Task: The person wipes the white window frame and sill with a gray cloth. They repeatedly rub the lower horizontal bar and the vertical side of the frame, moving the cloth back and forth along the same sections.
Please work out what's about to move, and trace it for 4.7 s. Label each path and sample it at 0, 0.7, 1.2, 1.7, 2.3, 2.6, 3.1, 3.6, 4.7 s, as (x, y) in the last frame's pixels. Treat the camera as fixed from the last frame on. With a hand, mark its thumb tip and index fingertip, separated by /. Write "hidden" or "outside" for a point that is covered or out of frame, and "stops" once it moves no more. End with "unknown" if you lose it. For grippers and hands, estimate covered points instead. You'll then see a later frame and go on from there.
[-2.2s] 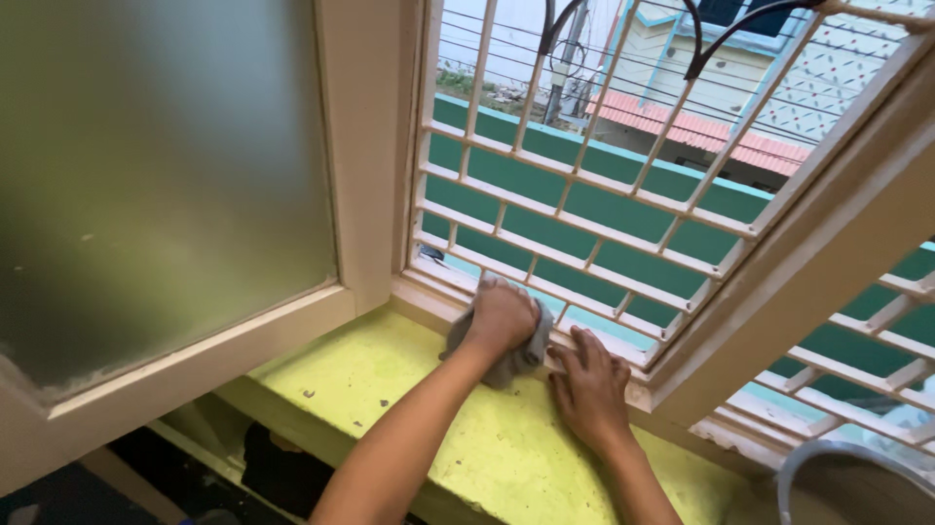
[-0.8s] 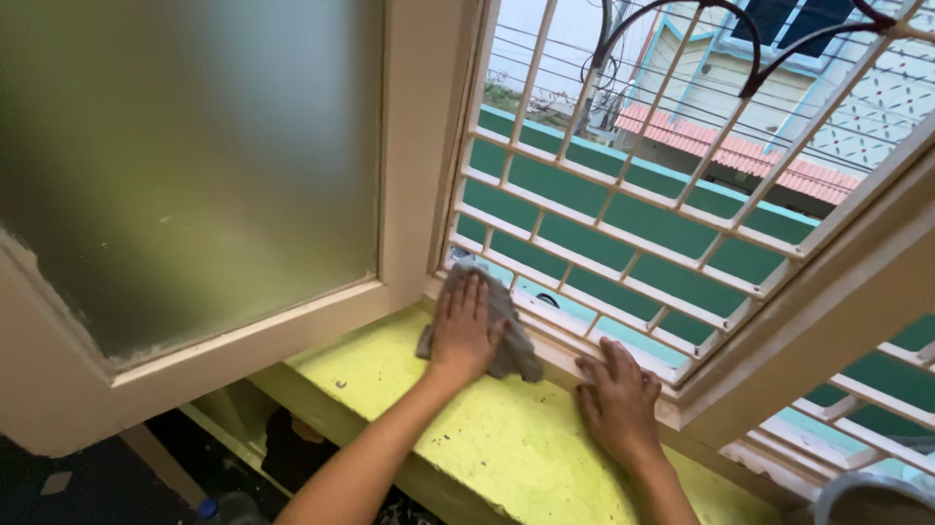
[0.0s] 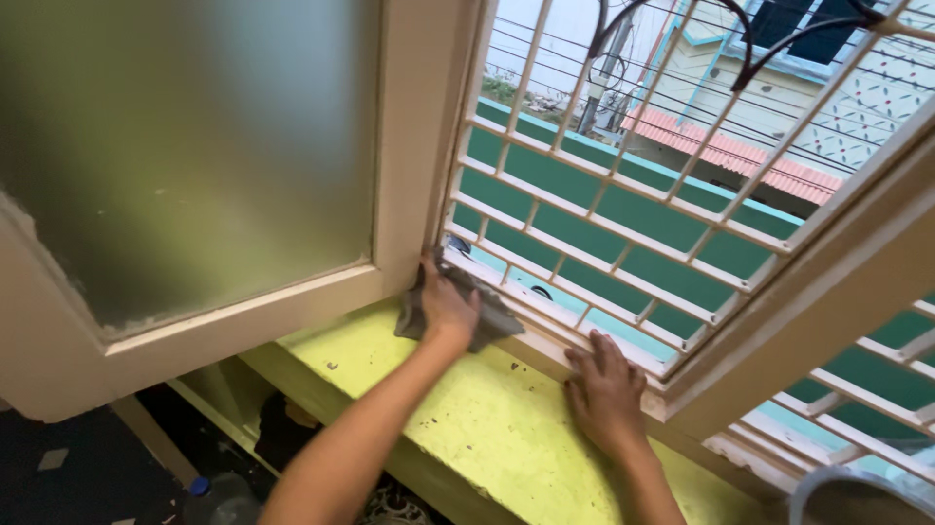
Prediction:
gray cloth: (462, 306) (488, 345) (448, 322) (434, 321) (514, 364) (551, 396) (609, 388) (623, 398) (744, 357)
left hand: (479, 276)/(428, 246) (549, 372)/(531, 353) (468, 332)/(438, 290) (453, 328)/(420, 298) (542, 394)/(527, 365) (619, 445)/(609, 405) (666, 434)/(676, 413) (634, 375)/(636, 367) (751, 364)/(771, 295)
right hand: (568, 382)/(571, 352) (577, 378)/(571, 354) (584, 374)/(576, 362) (580, 374)/(574, 367) (577, 384)/(572, 371) (592, 390)/(588, 373) (653, 414)/(651, 402) (683, 425)/(686, 411) (656, 435)/(656, 420)

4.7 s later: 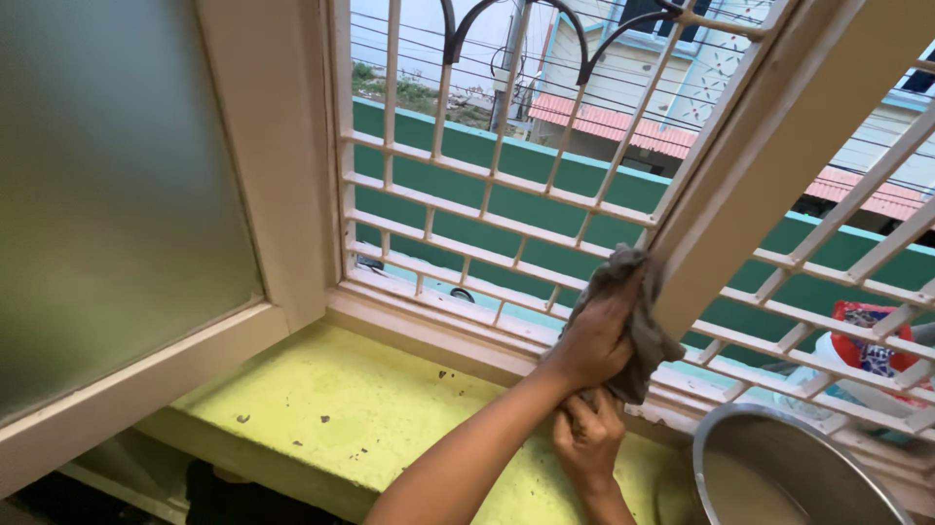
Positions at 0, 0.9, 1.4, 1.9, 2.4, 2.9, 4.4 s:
gray cloth: (625, 324) (562, 349) (507, 385) (517, 392) (475, 378) (485, 423) (517, 414)
left hand: (632, 329)/(638, 264) (565, 381)/(581, 344) (489, 337)/(493, 311) (453, 333)/(447, 328) (395, 315)/(391, 303) (382, 395)/(383, 396) (481, 411)/(490, 395)
right hand: (568, 410)/(565, 396) (533, 432)/(536, 430) (531, 400)/(552, 387) (598, 382)/(607, 374) (583, 377)/(586, 366) (623, 450)/(618, 428) (583, 354)/(580, 341)

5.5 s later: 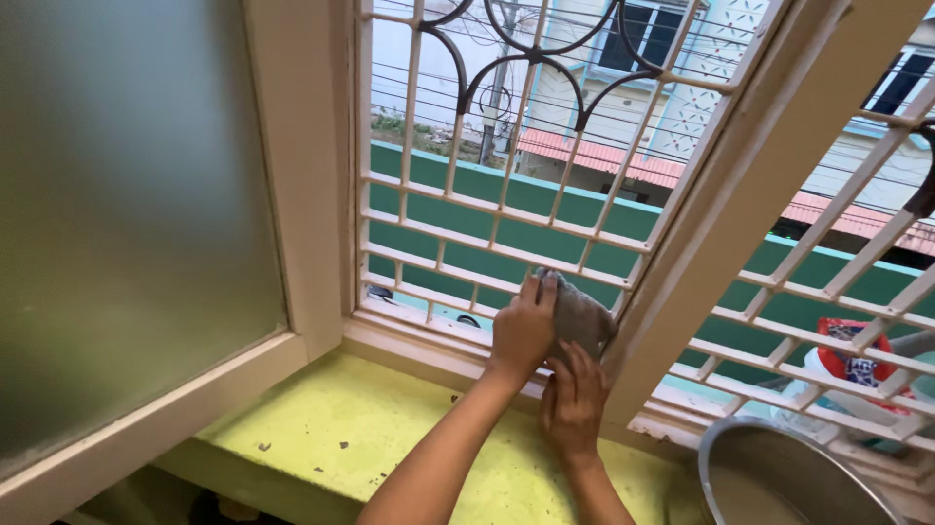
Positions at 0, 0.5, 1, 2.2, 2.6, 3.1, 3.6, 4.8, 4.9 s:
gray cloth: (576, 318) (574, 308) (546, 309) (573, 332) (566, 319) (597, 292) (623, 300) (585, 274) (584, 278)
left hand: (546, 307)/(549, 273) (475, 303)/(489, 279) (439, 310)/(438, 295) (435, 324)/(435, 298) stops
right hand: (557, 377)/(554, 358) (509, 314)/(536, 281) (496, 294)/(521, 312) (520, 303)/(555, 307) (557, 335)/(546, 302) (577, 291)/(589, 262) (586, 274)/(586, 273) (599, 257)/(592, 233) (594, 270)/(606, 238)

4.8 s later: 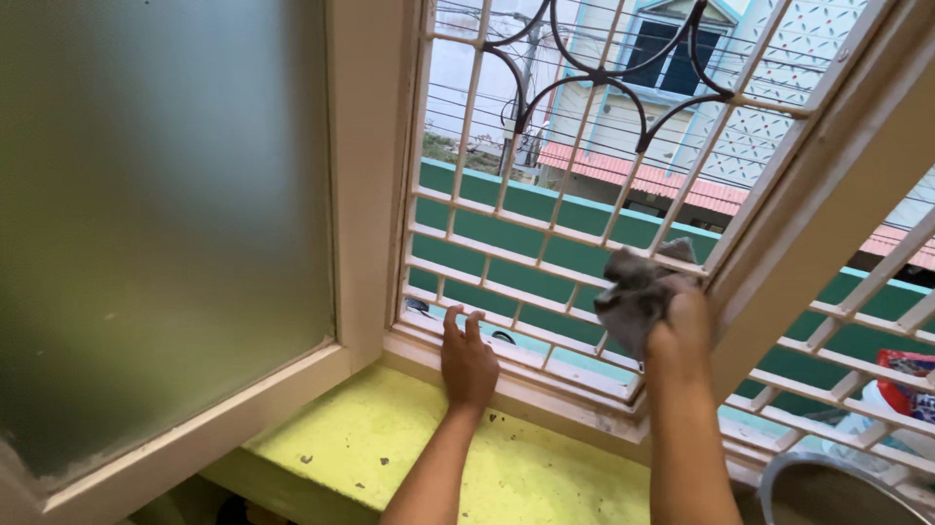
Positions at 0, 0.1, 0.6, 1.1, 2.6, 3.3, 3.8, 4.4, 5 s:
gray cloth: (640, 298) (640, 303) (683, 300) (604, 295) (583, 287) (566, 292) (565, 269) (591, 299) (501, 254)
right hand: (656, 281)/(648, 255) (651, 294)/(664, 261) (648, 332)/(671, 291) (527, 298)/(565, 281) (547, 275)/(543, 241) (595, 277)/(582, 265) (587, 252)/(585, 242) (607, 297)/(624, 284) (456, 249)/(462, 225)

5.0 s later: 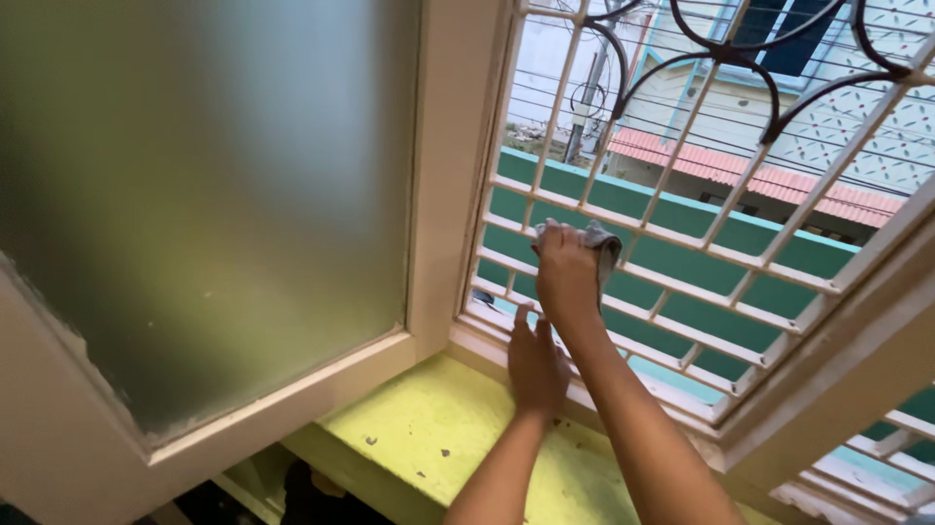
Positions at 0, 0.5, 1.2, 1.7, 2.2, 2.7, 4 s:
gray cloth: (587, 254) (591, 257) (547, 274) (502, 276) (530, 275) (617, 308) (622, 312)
left hand: (550, 346)/(546, 313) (545, 344)/(545, 312) (557, 333)/(527, 317) (554, 334)/(531, 316) (560, 343)/(544, 323) (552, 342)/(548, 338) (555, 342)/(551, 339)
right hand: (538, 246)/(546, 221) (543, 261)/(545, 228) (516, 312)/(512, 258) (465, 264)/(489, 258) (513, 300)/(489, 260) (612, 356)/(593, 320) (580, 313)/(572, 274)

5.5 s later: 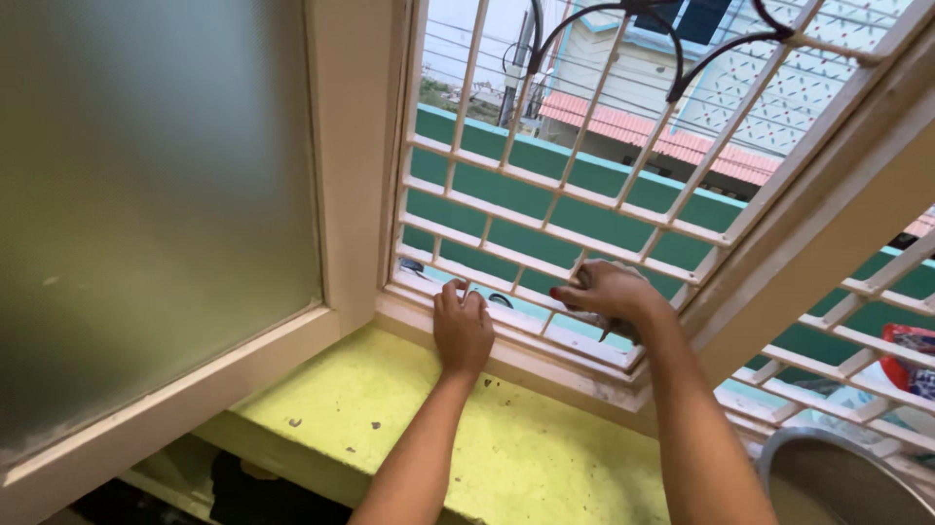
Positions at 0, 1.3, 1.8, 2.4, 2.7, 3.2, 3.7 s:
right hand: (549, 293)/(583, 293) (582, 281)/(608, 285) (581, 290)/(598, 268) (571, 306)/(593, 275) (548, 298)/(570, 283) (568, 271)/(582, 263) (578, 296)/(600, 271)

